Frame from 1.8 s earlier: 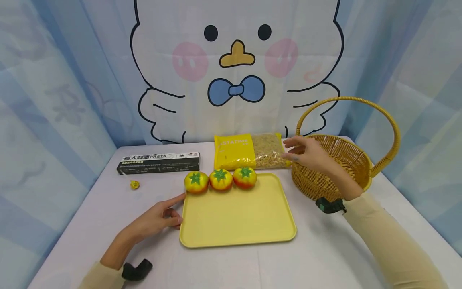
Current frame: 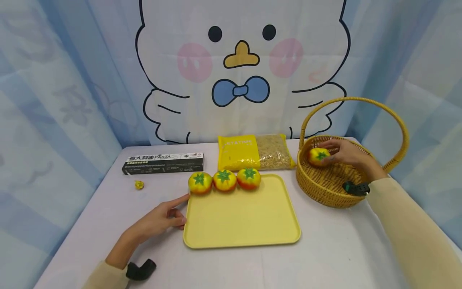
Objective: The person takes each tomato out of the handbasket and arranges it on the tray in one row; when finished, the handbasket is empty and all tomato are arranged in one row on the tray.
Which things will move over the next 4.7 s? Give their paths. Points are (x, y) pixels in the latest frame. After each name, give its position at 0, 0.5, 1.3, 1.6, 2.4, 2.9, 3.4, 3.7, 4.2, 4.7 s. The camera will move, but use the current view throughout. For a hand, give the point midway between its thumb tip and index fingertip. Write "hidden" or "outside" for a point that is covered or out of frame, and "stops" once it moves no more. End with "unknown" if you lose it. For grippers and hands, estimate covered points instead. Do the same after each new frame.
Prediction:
yellow-red tomato: (319, 157) (318, 158) (316, 153) (315, 152) (309, 150) (290, 157) (276, 166) (274, 169) (273, 174) (272, 175)
right hand: (319, 154) (317, 156) (315, 151) (316, 150) (310, 147) (291, 156) (276, 164) (274, 167) (273, 170) (272, 172)

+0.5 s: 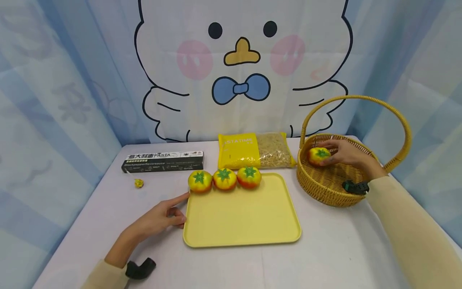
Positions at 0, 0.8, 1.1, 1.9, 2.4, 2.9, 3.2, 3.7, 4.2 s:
yellow-red tomato: (319, 157) (317, 152) (316, 151) (310, 149) (291, 156) (276, 165) (274, 168) (273, 173) (273, 174)
right hand: (318, 155) (316, 150) (316, 148) (311, 146) (292, 155) (277, 163) (274, 165) (273, 169) (273, 170)

